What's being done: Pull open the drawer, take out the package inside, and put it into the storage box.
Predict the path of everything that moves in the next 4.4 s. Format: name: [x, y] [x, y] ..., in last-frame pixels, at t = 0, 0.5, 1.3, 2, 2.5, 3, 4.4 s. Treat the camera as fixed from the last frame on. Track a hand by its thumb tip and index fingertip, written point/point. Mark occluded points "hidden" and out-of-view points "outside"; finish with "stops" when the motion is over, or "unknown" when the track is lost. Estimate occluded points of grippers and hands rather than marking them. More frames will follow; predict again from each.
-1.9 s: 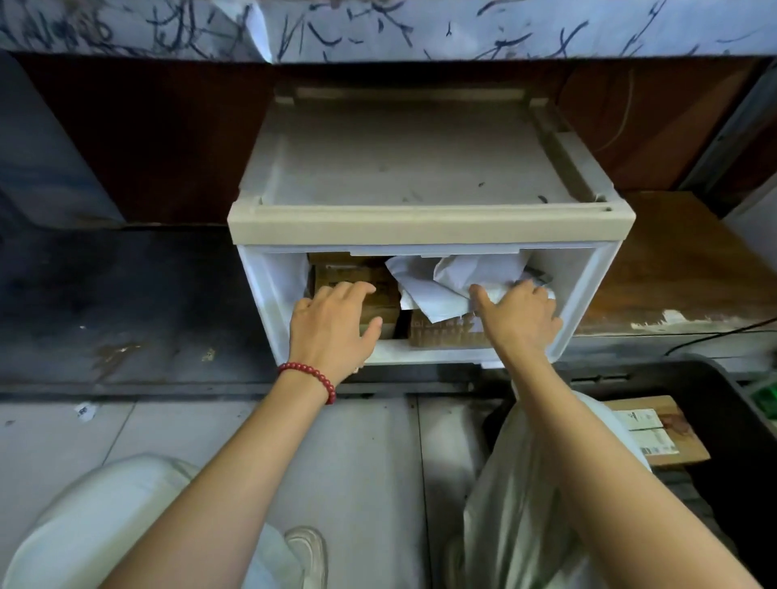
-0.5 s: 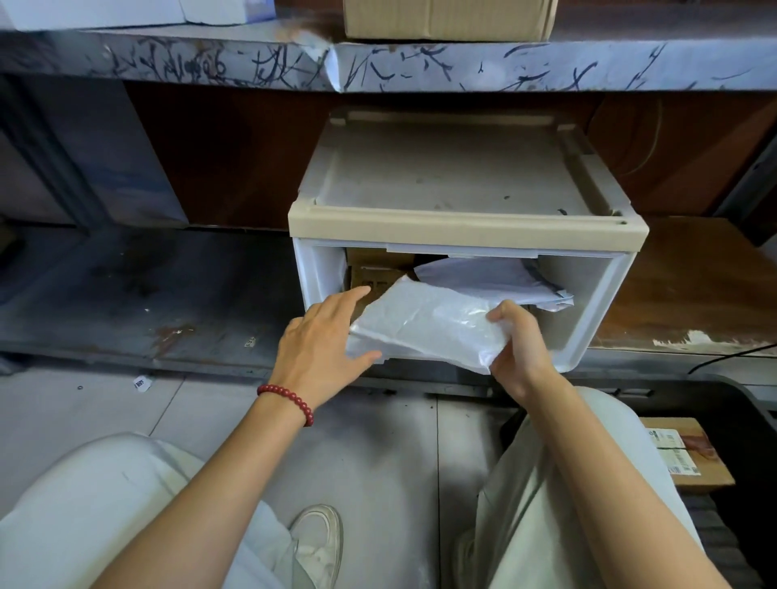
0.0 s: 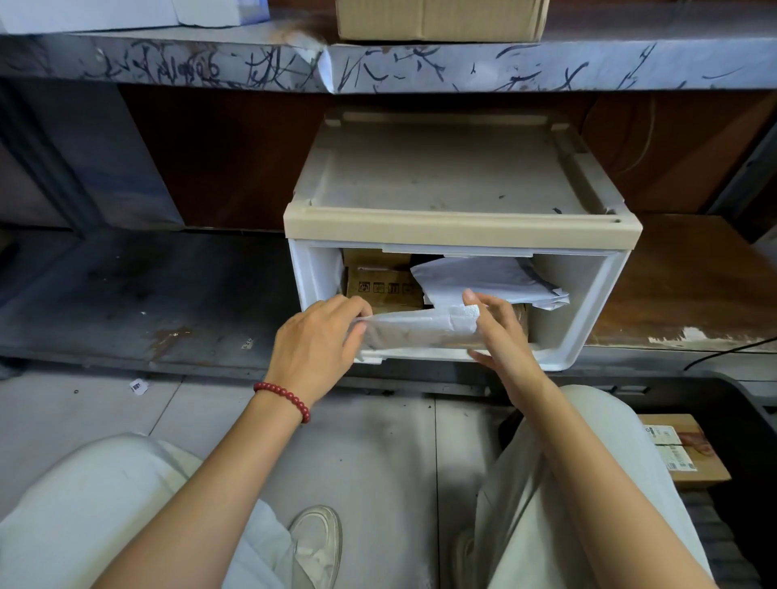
small glossy white plastic packet: [419, 328] [404, 343] [422, 324] [427, 332] [472, 311] [699, 369] [691, 523]
left hand: [362, 324]/[366, 321] [362, 309]/[359, 294] [391, 337]/[385, 310] [407, 328]/[388, 332] [403, 314]/[412, 294] [651, 400]/[637, 307] [641, 472]/[633, 455]
right hand: [467, 291]/[465, 295] [439, 315]/[436, 320] [469, 309]/[479, 304] [460, 335]/[474, 317] [503, 312]/[515, 301] [719, 385]/[728, 381] [672, 556]/[705, 568]

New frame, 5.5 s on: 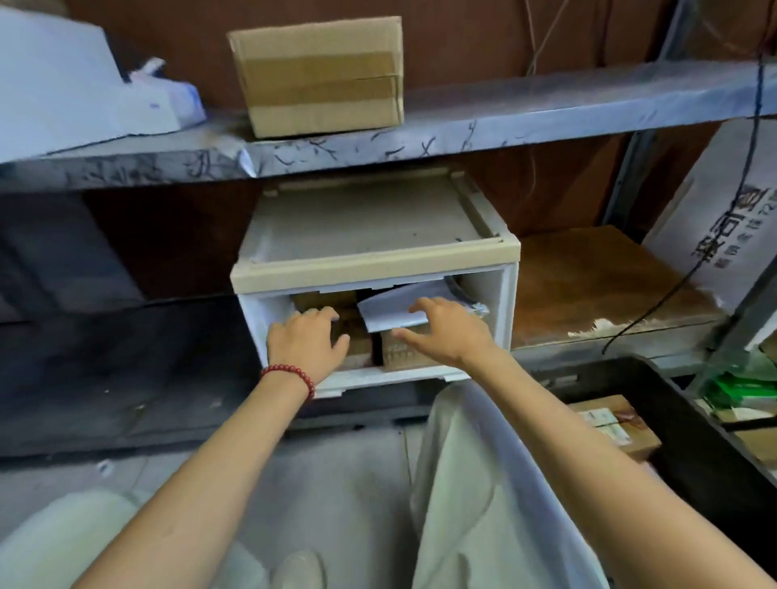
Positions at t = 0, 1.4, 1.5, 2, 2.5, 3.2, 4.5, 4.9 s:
white envelope with handwritten numbers: [407, 305] [365, 325] [362, 331] [310, 355] [300, 382] [320, 342] [598, 577] [579, 545]
left hand: [346, 329]/[336, 309] [310, 353]/[321, 336] [305, 364]/[316, 347] [247, 368]/[239, 362] [235, 373]/[214, 370] [269, 347]/[254, 336] [585, 462]/[592, 458] [576, 447]/[582, 445]
right hand: [393, 328]/[412, 303] [399, 331]/[394, 320] [404, 334]/[400, 313] [363, 341]/[367, 339] [368, 345]/[370, 333] [384, 325]/[387, 314] outside outside

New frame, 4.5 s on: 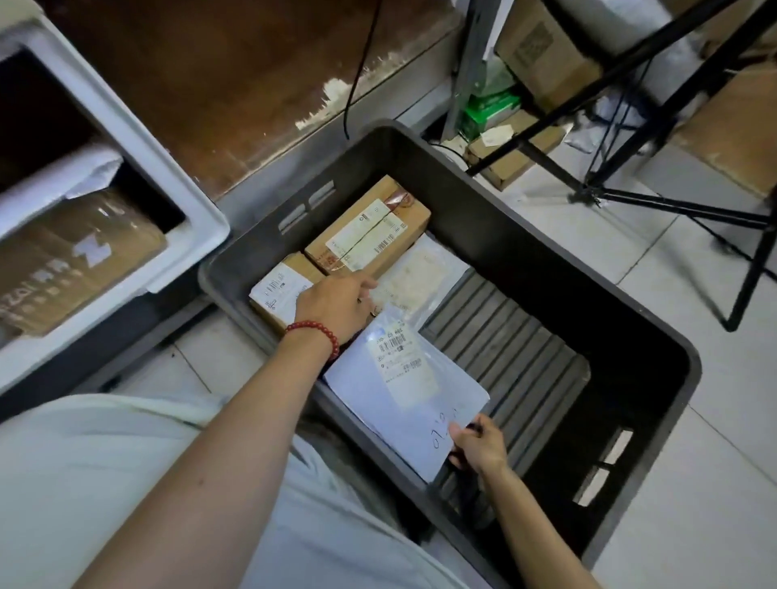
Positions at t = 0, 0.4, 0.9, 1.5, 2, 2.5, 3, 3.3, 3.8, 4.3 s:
white envelope with handwritten numbers: [406, 391] [384, 375] [377, 377] [375, 391] stops
white padded mailer with red-marked label: [55, 185] [55, 185] [55, 185] [55, 185] [55, 185] outside outside outside outside outside
left hand: [366, 294]/[373, 282] [353, 285]/[360, 275] [333, 290]/[336, 273] outside outside outside outside outside outside outside
right hand: [452, 428]/[458, 427] [424, 406]/[436, 412] [416, 402]/[453, 372] [80, 266]/[110, 224] outside [62, 208]/[56, 131] [80, 193]/[35, 161] [63, 192]/[16, 166] [25, 235]/outside [28, 245]/outside

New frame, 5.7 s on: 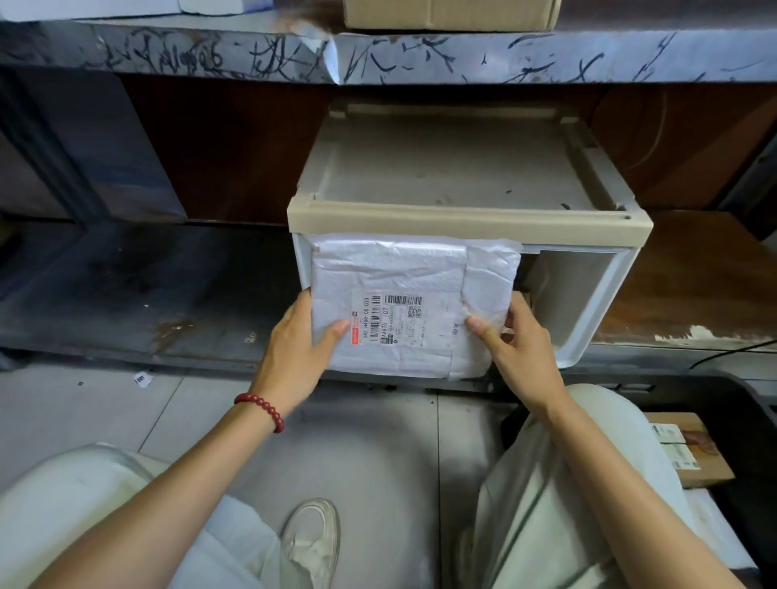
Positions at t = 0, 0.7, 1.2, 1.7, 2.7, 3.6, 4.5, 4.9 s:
white padded mailer with red-marked label: [413, 306] [405, 338] [579, 303] outside outside outside hidden hidden
left hand: [346, 318]/[331, 291] [357, 341]/[331, 308] [514, 305]/[454, 251] [752, 408]/[729, 351] outside [684, 496]/[683, 464] [352, 329]/[343, 300] [377, 325]/[372, 289]
right hand: [469, 315]/[477, 295] [457, 324]/[472, 315] [646, 299]/[668, 285] outside outside outside [434, 334]/[461, 289] [417, 337]/[429, 291]

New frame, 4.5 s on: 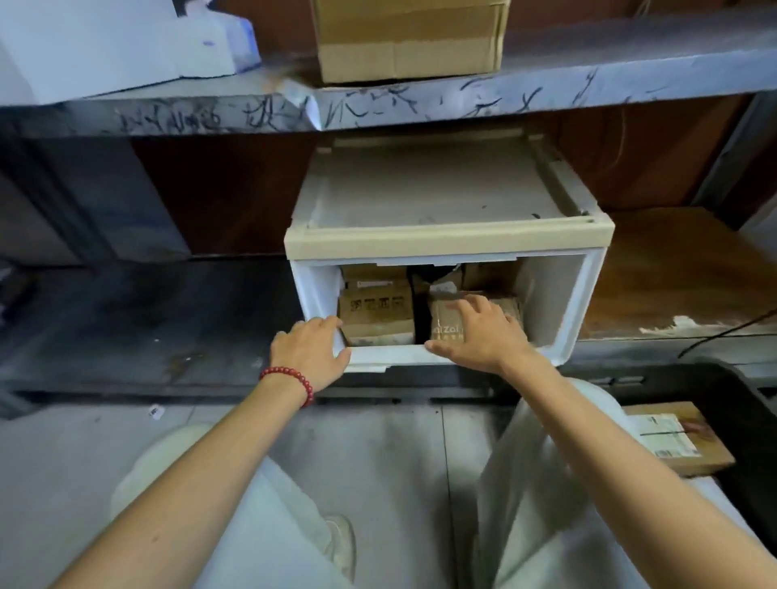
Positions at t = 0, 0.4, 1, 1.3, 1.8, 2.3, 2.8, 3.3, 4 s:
taped cardboard box with blue-marked label: [376, 313] [376, 313] [383, 316] [383, 317] [387, 315] [393, 324] [370, 373] [384, 378] [420, 361]
left hand: [350, 343]/[340, 317] [374, 339]/[367, 306] [383, 320]/[347, 285] [386, 322]/[345, 286] [394, 332]/[338, 276] [399, 351]/[350, 290] [359, 419]/[321, 350] [345, 381]/[309, 317] [378, 410]/[341, 341]
right hand: [424, 341]/[448, 298] [411, 347]/[419, 303] [393, 338]/[415, 305] [400, 331]/[409, 312] [410, 334]/[424, 309] [432, 365]/[440, 323] [405, 409]/[406, 337] [398, 385]/[420, 327] [468, 325]/[460, 337]

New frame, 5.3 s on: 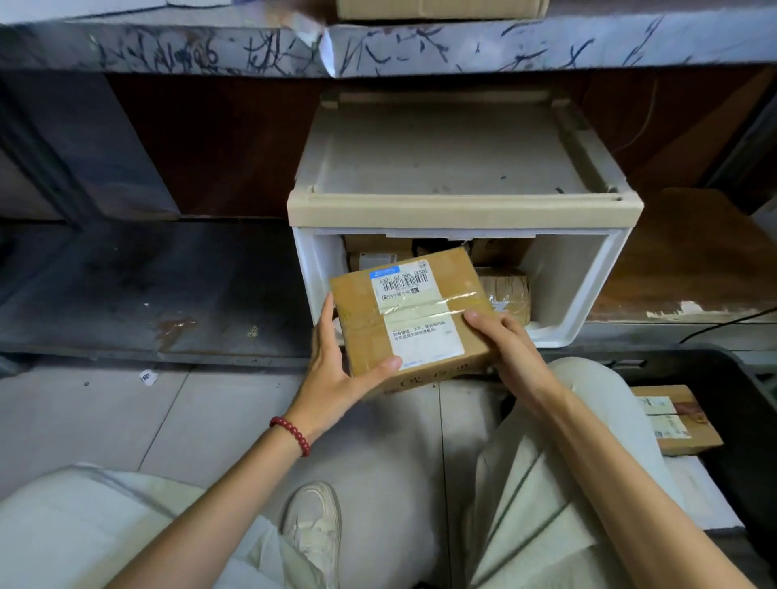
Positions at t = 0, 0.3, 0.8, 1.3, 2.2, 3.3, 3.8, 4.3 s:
taped cardboard box with blue-marked label: [413, 321] [492, 285] outside outside [717, 492] [724, 486] stops
left hand: [403, 365]/[336, 288] [482, 335]/[402, 239] outside/[706, 270] [768, 479]/[706, 412] [658, 534]/[679, 490] [591, 326]/[568, 286] [434, 312]/[409, 272] [472, 316]/[436, 285]
right hand: [466, 315]/[467, 321] [559, 286]/[549, 265] outside outside [713, 506]/[750, 524] [622, 324]/[628, 310] [480, 307]/[523, 269] [480, 293]/[530, 289]

